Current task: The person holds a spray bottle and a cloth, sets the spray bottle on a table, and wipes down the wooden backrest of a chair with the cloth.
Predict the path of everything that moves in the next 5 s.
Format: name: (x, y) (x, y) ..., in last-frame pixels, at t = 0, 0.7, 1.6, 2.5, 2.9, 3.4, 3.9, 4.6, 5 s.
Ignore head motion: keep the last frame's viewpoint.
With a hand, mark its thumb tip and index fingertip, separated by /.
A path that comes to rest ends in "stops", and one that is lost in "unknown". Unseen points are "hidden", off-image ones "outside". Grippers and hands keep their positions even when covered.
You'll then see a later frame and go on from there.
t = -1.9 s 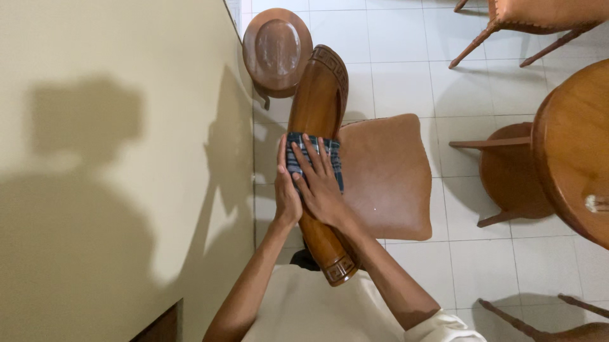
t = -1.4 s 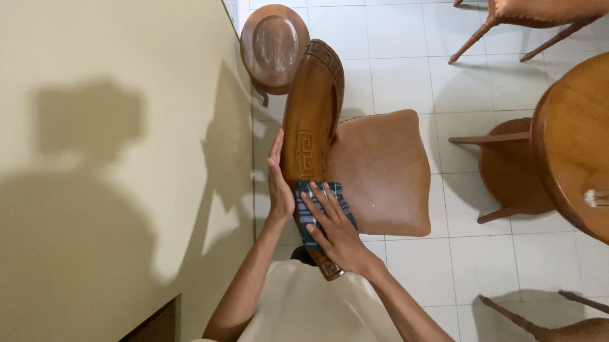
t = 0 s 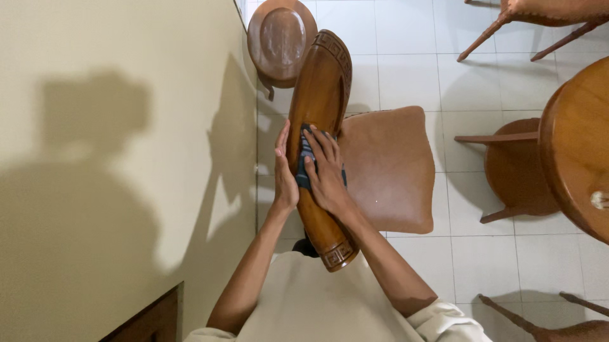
dark blue plaid cloth: (319, 159) (318, 150) (319, 149) (326, 187) (322, 182) (322, 148) (319, 165) (320, 173) (315, 173)
left hand: (276, 151)/(287, 123) (275, 150)/(284, 122) (278, 146)/(286, 120) (279, 153)/(286, 126) (276, 155)/(285, 126) (278, 155)/(286, 128) (267, 153)/(278, 130) (302, 182)/(291, 174) (297, 199)/(294, 192)
right hand: (306, 159)/(306, 133) (308, 149)/(308, 125) (311, 146)/(310, 123) (322, 181)/(318, 159) (320, 178)/(314, 157) (303, 146)/(299, 120) (303, 174)/(308, 146) (317, 190)/(304, 169) (303, 201)/(290, 181)

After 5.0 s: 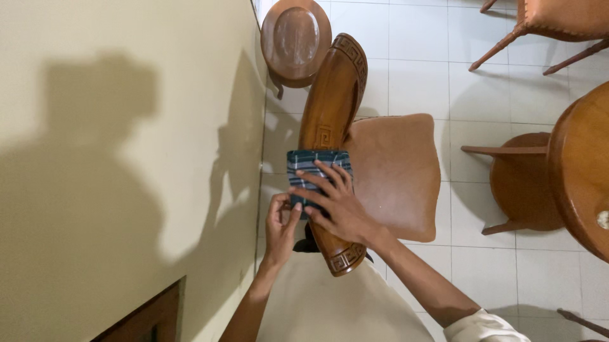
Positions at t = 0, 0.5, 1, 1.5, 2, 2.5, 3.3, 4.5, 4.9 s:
dark blue plaid cloth: (319, 181) (314, 167) (320, 104) (338, 58) (316, 120) (322, 187) (352, 257) (330, 226) (330, 218)
left hand: (299, 207)/(297, 199) (282, 184)/(280, 162) (303, 179)/(282, 158) (295, 173)/(288, 153) (285, 174)/(284, 151) (264, 178)/(278, 147) (284, 200)/(290, 175) (334, 230)/(308, 207) (325, 222)/(305, 195)
right hand: (306, 210)/(294, 189) (290, 185)/(287, 166) (298, 114)/(296, 107) (315, 68)/(319, 49) (304, 130)/(312, 103) (311, 201)/(310, 171) (344, 279)/(330, 258) (344, 245)/(341, 213) (338, 237)/(338, 202)

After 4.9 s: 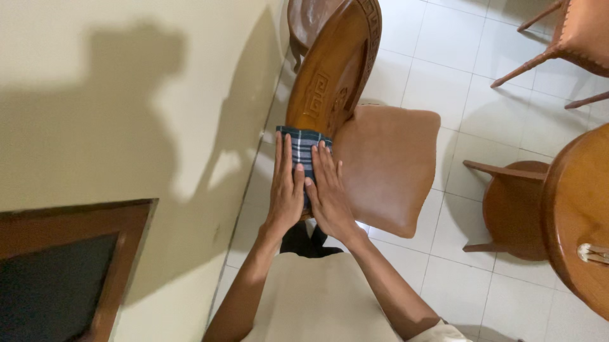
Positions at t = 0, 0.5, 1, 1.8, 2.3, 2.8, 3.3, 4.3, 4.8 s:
dark blue plaid cloth: (304, 161) (307, 138) (310, 109) (328, 67) (334, 54) (337, 54) (345, 41) (332, 56) (321, 74)
left hand: (299, 163)/(286, 135) (302, 140)/(291, 110) (306, 110)/(299, 81) (323, 67)/(324, 36) (330, 57)/(332, 23) (332, 57)/(336, 24) (342, 43)/(345, 11) (325, 64)/(331, 33) (315, 82)/(317, 52)
right hand: (307, 180)/(316, 148) (307, 155)/(319, 124) (308, 125)/(324, 98) (324, 81)/(344, 59) (331, 67)/(351, 48) (334, 68)/(353, 49) (342, 53)/(363, 36) (328, 77)/(348, 59) (320, 92)/(336, 71)

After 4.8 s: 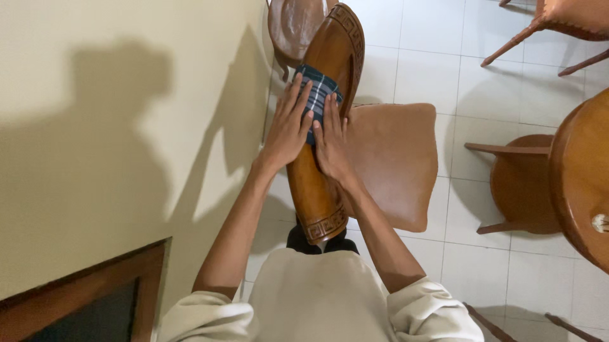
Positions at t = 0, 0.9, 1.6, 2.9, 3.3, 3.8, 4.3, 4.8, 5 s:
dark blue plaid cloth: (315, 103) (319, 165) (331, 217) (330, 213) (326, 202) (318, 188) (315, 161) (319, 192) (322, 198)
left hand: (310, 112)/(307, 82) (319, 178)/(307, 149) (340, 230)/(320, 204) (344, 251)/(344, 231) (321, 202)/(298, 176) (314, 185)/(294, 158) (309, 159)/(295, 132) (316, 193)/(299, 166) (319, 198)/(302, 171)

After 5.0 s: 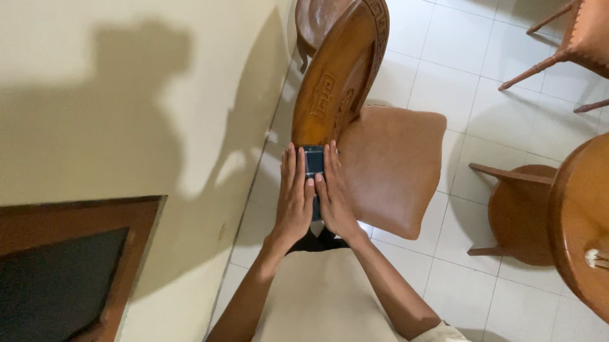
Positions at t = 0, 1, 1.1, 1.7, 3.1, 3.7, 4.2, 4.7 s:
dark blue plaid cloth: (314, 180) (314, 122) (315, 117) (324, 92) (331, 92) (349, 57) (351, 52) (342, 72)
left hand: (311, 179)/(299, 150) (308, 117)/(307, 88) (309, 112)/(309, 83) (319, 84)/(321, 54) (328, 84)/(335, 54) (349, 52)/(361, 22) (349, 46)/(360, 18) (339, 64)/(349, 33)
right hand: (319, 176)/(330, 146) (320, 115)/(336, 92) (321, 110)/(337, 86) (331, 85)/(350, 64) (336, 87)/(357, 70) (357, 55)/(382, 43) (358, 50)/(383, 37) (347, 70)/(370, 56)

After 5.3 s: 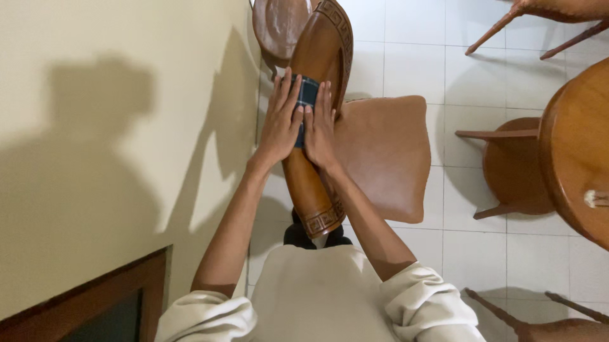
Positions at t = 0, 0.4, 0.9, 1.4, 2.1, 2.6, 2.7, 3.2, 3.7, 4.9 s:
dark blue plaid cloth: (304, 109) (304, 136) (314, 182) (326, 218) (318, 193) (304, 157) (302, 151) (303, 115) (315, 78) (320, 67)
left hand: (300, 106)/(298, 75) (299, 134)/(294, 105) (314, 180)/(302, 152) (328, 218)/(313, 192) (319, 191)/(304, 164) (302, 154)/(291, 127) (300, 146)/(289, 119) (298, 110)/(294, 81) (314, 71)/(314, 38) (308, 62)/(302, 37)
right hand: (309, 108)/(324, 86) (309, 133)/(319, 107) (321, 177)/(326, 148) (335, 215)/(336, 183) (325, 185)/(328, 156) (310, 151)/(320, 123) (307, 144)/(317, 117) (306, 111)/(321, 86) (319, 72)/(337, 53) (329, 71)/(334, 66)

